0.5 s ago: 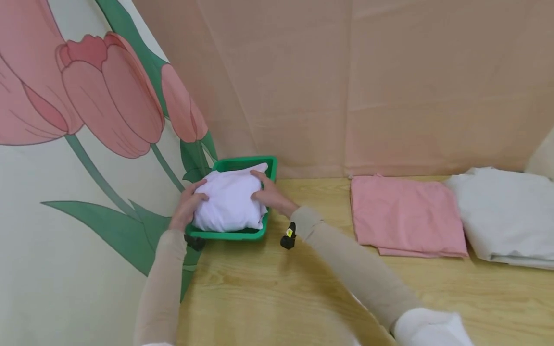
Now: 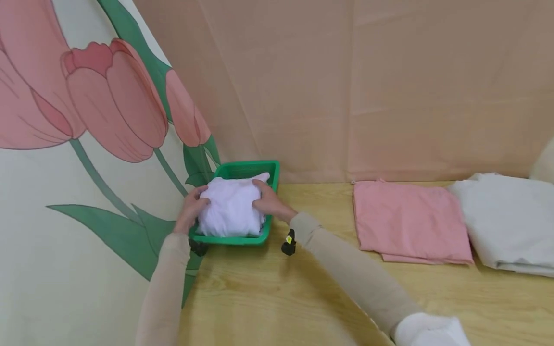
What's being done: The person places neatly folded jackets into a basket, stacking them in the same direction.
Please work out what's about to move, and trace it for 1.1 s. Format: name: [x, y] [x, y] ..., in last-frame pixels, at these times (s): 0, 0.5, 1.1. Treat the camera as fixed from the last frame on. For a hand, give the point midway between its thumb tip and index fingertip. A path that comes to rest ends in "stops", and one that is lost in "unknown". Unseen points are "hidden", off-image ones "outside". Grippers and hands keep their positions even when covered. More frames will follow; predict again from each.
left hand: [217, 193] [218, 188] [233, 185]
right hand: [264, 191] [269, 185] [283, 182]

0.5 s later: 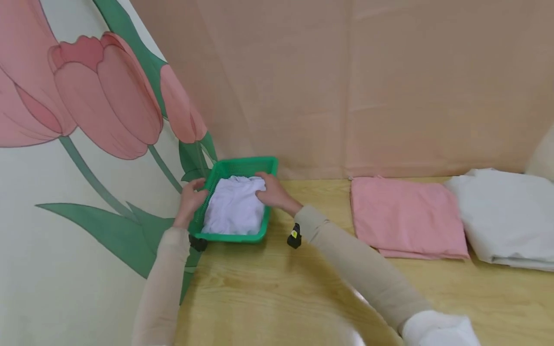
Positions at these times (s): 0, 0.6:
left hand: [215, 185] [230, 182]
right hand: [266, 182] [280, 179]

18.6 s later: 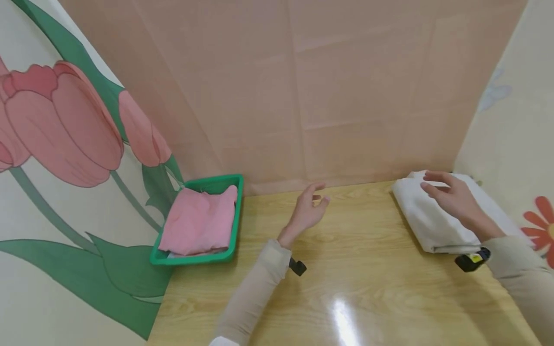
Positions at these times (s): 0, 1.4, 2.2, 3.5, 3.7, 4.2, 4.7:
folded white jacket: [453, 212] [448, 213] [441, 214] [430, 220] [427, 222] stops
left hand: [338, 191] [380, 205] [395, 217] [404, 226] stops
right hand: [433, 179] [491, 208] [481, 214] [467, 222] [465, 224] [467, 217] [465, 216]

